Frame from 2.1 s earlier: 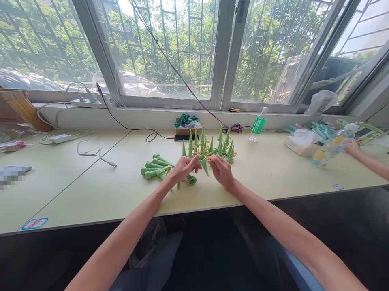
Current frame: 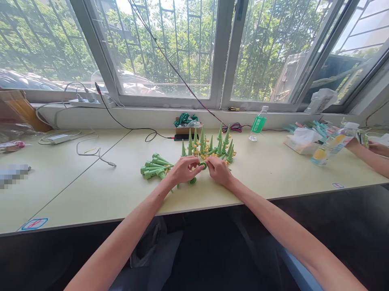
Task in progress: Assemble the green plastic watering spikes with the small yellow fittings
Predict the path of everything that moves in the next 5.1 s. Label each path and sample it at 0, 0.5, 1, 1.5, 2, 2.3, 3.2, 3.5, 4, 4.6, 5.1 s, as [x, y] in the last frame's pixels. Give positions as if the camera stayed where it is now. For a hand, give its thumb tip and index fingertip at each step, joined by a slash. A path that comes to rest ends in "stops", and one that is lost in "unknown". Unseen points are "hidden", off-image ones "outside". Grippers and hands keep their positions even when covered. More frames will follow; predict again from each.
green plastic watering spike: [203, 165] [203, 168] [202, 163] [202, 159] [204, 156] [203, 157] [201, 160] [201, 160] [201, 160] [203, 150] [203, 146]
small yellow fitting: [206, 162] [206, 162] [205, 162] [206, 161] [207, 158] [207, 157] [205, 158] [205, 157] [205, 159] [207, 151] [207, 148]
left hand: [203, 167]/[198, 170] [203, 170]/[196, 175] [202, 161]/[195, 170] [204, 168]/[201, 165] [202, 161]/[200, 160] [200, 156]/[198, 168] [201, 160]/[199, 155] [202, 160]/[199, 152] [203, 161]/[201, 154] [204, 152]/[202, 142] [205, 153]/[203, 143]
right hand: [207, 161]/[208, 168] [205, 166]/[208, 171] [207, 160]/[209, 167] [207, 161]/[210, 168] [208, 158]/[209, 165] [209, 159]/[206, 161] [206, 161]/[204, 157] [206, 161]/[205, 156] [206, 162]/[205, 157] [209, 154]/[207, 149] [210, 153]/[206, 146]

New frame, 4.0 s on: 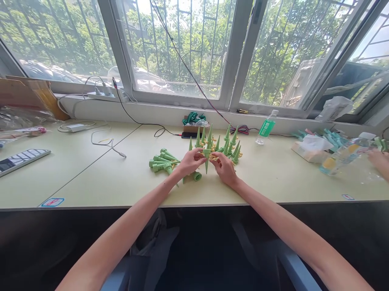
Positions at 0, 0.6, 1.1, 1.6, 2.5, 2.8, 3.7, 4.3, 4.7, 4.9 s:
green plastic watering spike: [207, 158] [210, 148] [210, 145] [209, 150] [209, 153] [210, 153] [210, 150] [212, 149] [209, 149] [208, 150]
small yellow fitting: [211, 158] [214, 150] [214, 147] [213, 150] stops
left hand: [209, 159]/[207, 152] [211, 150]/[210, 141] [212, 151]/[210, 142] [212, 155]/[210, 147] [209, 158]/[209, 151] [210, 158]/[210, 151] [209, 156]/[209, 149] [210, 150]/[208, 153] [206, 142]/[210, 159] [208, 143]/[210, 158]
right hand: [212, 160]/[211, 156] [216, 153]/[214, 148] [216, 152]/[213, 145] [216, 154]/[211, 148] [214, 156]/[211, 155] [215, 154]/[213, 157] [214, 151]/[214, 153] [216, 149]/[216, 149] [215, 151]/[215, 147] [213, 152]/[213, 149]

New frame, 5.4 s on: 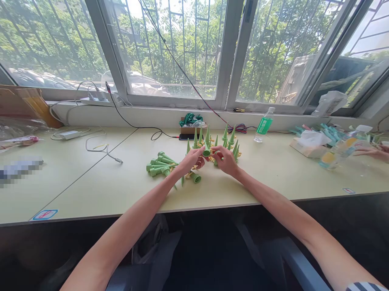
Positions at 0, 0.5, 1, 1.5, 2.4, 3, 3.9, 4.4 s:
left hand: [207, 146]/[208, 157] [207, 147]/[208, 157] [208, 149]/[207, 156] [213, 157]/[207, 158] [207, 147]/[208, 155] [211, 151]/[212, 167] [214, 159]/[207, 159] [204, 144]/[213, 167]
right hand: [212, 154]/[212, 151] [213, 154]/[211, 152] [212, 154]/[210, 153] [213, 153]/[214, 158] [217, 147]/[218, 154] [215, 152]/[214, 158] [216, 149]/[218, 157] [216, 151]/[214, 157]

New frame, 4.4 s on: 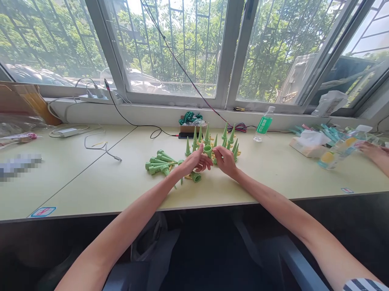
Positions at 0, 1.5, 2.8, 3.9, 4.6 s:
left hand: [203, 143]/[212, 166] [211, 162]/[209, 160] [207, 153]/[210, 151] [211, 156]/[208, 146] [210, 157]/[210, 145]

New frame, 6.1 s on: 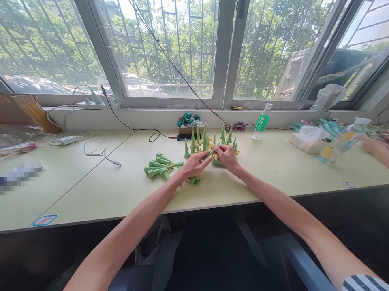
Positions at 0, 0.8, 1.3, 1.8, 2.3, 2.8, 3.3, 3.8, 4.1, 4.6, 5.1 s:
green plastic watering spike: [209, 154] [208, 154] [208, 155] [207, 158] [206, 160] [205, 159] [205, 162] [203, 161] [204, 159] stops
left hand: [212, 158]/[214, 153] [209, 159]/[211, 154] [210, 159]/[210, 156] [211, 161]/[209, 158] [214, 163]/[210, 157] [211, 160]/[209, 158] [210, 158]/[206, 160] [209, 155]/[199, 162] [210, 156]/[204, 160] [213, 162]/[203, 164] [210, 160]/[202, 164]
right hand: [213, 145]/[218, 155] [211, 146]/[216, 156] [211, 146]/[216, 155] [211, 146]/[217, 155] [211, 147]/[217, 156] [208, 152]/[213, 159] [215, 145]/[215, 150] [208, 158]/[206, 157] [208, 159]/[205, 160] [211, 160]/[206, 162] [209, 155]/[206, 158]

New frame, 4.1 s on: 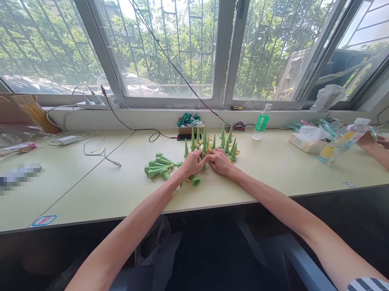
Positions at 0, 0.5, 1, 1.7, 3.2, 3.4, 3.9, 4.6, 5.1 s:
green plastic watering spike: [204, 159] [205, 158] [205, 157] [204, 155] [203, 157] [203, 155] [204, 156] [203, 152] [202, 150]
left hand: [211, 156]/[204, 160] [213, 162]/[203, 164] [210, 160]/[202, 164] [208, 158]/[205, 162] [209, 157]/[205, 160] [210, 154]/[206, 159] [204, 147]/[206, 155] [202, 145]/[206, 150] [202, 144]/[206, 150]
right hand: [208, 159]/[205, 160] [211, 160]/[206, 162] [209, 155]/[206, 158] [208, 152]/[206, 155] [209, 151]/[209, 153] [210, 151]/[210, 152] [210, 149]/[211, 149] [209, 153]/[211, 153] [208, 154]/[210, 154]

